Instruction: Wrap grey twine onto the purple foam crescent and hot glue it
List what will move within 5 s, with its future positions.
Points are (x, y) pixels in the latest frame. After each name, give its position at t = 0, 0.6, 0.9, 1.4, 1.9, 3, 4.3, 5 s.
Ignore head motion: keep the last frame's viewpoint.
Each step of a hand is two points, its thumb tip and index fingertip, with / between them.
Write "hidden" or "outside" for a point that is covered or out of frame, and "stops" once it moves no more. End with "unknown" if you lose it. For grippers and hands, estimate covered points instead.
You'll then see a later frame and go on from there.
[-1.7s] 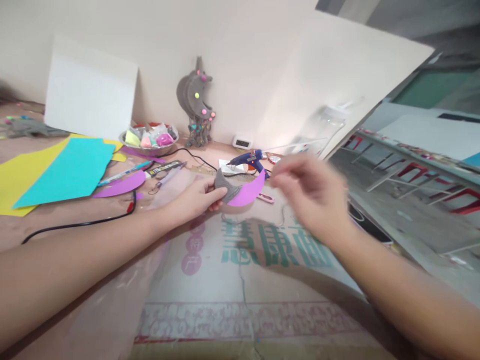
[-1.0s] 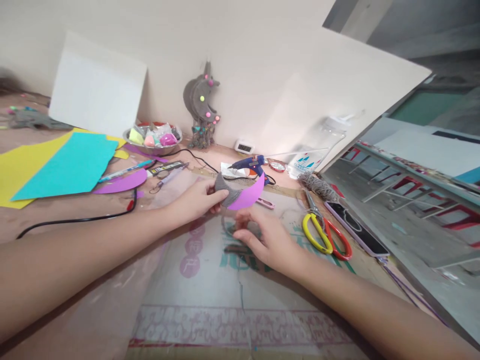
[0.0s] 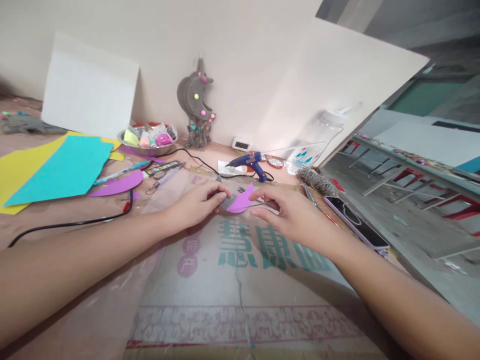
purple foam crescent partly wrapped in twine: (239, 203) (241, 205) (242, 207) (242, 211) (233, 210) (234, 219) (239, 215) (239, 220)
left hand: (227, 195)/(231, 199) (234, 215)/(228, 202) (235, 215)/(229, 206) (235, 219)/(231, 212) (231, 193)/(232, 194) (230, 196)/(231, 201) stops
right hand: (253, 209)/(250, 202) (256, 197)/(255, 201) (259, 197)/(255, 201) (255, 203)/(249, 203) (249, 205)/(251, 214) (249, 204)/(250, 208) (251, 196)/(242, 195) (243, 211)/(244, 213)

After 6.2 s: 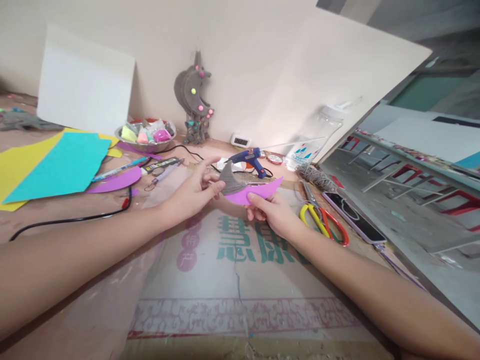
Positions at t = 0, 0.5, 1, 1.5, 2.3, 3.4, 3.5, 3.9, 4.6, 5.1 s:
purple foam crescent partly wrapped in twine: (245, 193) (246, 191) (243, 194) (242, 196) (236, 202) (237, 207) (238, 206) (237, 201) (237, 219) (225, 219)
small metal thread snips: (255, 183) (255, 183) (255, 183) (255, 183) (255, 183) (255, 183) (255, 183) (255, 183) (249, 186) (272, 180)
grey twine strand: (232, 183) (234, 180) (226, 182) (225, 183) (215, 185) (214, 189) (213, 188) (214, 184) (224, 195) (225, 190)
left hand: (225, 183)/(222, 160) (227, 191)/(228, 186) (231, 195)/(228, 198) (232, 193)/(231, 198) (231, 194)/(228, 197) (231, 202)/(230, 203) (233, 198)/(231, 200) (232, 194)/(231, 193) (238, 208)/(243, 192) (234, 193)/(239, 192)
right hand: (248, 195)/(248, 210) (249, 193)/(249, 208) (244, 197)/(247, 217) (242, 199)/(248, 219) (237, 207)/(245, 220) (237, 211)/(229, 210) (237, 210)/(235, 215) (242, 221)/(236, 210) (260, 191)/(252, 184) (280, 187)/(272, 188)

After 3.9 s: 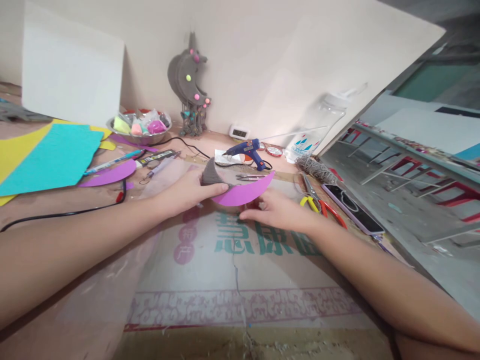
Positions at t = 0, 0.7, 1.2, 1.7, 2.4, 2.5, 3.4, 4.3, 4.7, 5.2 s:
purple foam crescent partly wrapped in twine: (235, 193) (236, 212) (223, 211) (225, 214) stops
small metal thread snips: (251, 177) (248, 178) (271, 171) (246, 202) (240, 204) stops
grey twine strand: (211, 176) (222, 187) stops
left hand: (230, 186)/(230, 185) (236, 200)/(241, 184) (232, 185)/(237, 184) (233, 193)/(237, 186) stops
right hand: (240, 214)/(234, 202) (259, 183)/(251, 176) (280, 178)/(271, 179) (251, 206)/(244, 198) (247, 208)/(243, 200) stops

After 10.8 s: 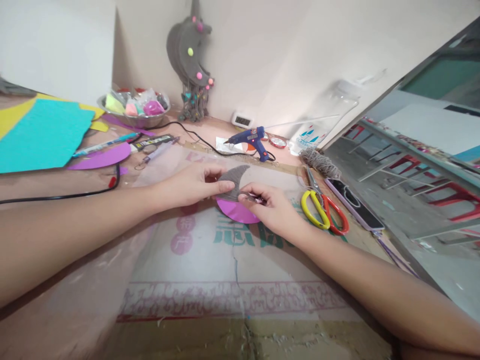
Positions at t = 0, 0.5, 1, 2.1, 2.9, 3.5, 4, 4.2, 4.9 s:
left hand: (237, 186)/(234, 191) (234, 192)/(230, 196) (234, 194)/(223, 199) (232, 188)/(226, 192) stops
right hand: (241, 202)/(239, 203) (242, 197)/(240, 200) (243, 203)/(238, 202) (254, 199)/(248, 187) (251, 199)/(247, 190) (251, 199)/(248, 192) (252, 199)/(248, 191) (250, 200)/(247, 190) (254, 197)/(250, 188)

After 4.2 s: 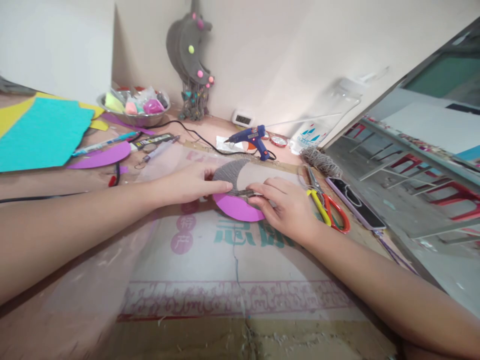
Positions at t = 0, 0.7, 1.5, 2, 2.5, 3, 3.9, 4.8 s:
small metal thread snips: (248, 192) (253, 189) (254, 188) (256, 199) (256, 197) stops
left hand: (233, 186)/(225, 192) (232, 187)/(227, 190) (232, 186)/(225, 191) (236, 194)/(227, 198) (237, 196)/(224, 199) (236, 195)/(232, 198) (237, 193)/(238, 190) (236, 189)/(235, 188)
right hand: (251, 199)/(248, 190) (254, 196)/(251, 187) (255, 194)/(251, 188) (244, 203)/(239, 203) (239, 198)/(240, 202) (241, 200)/(242, 203) stops

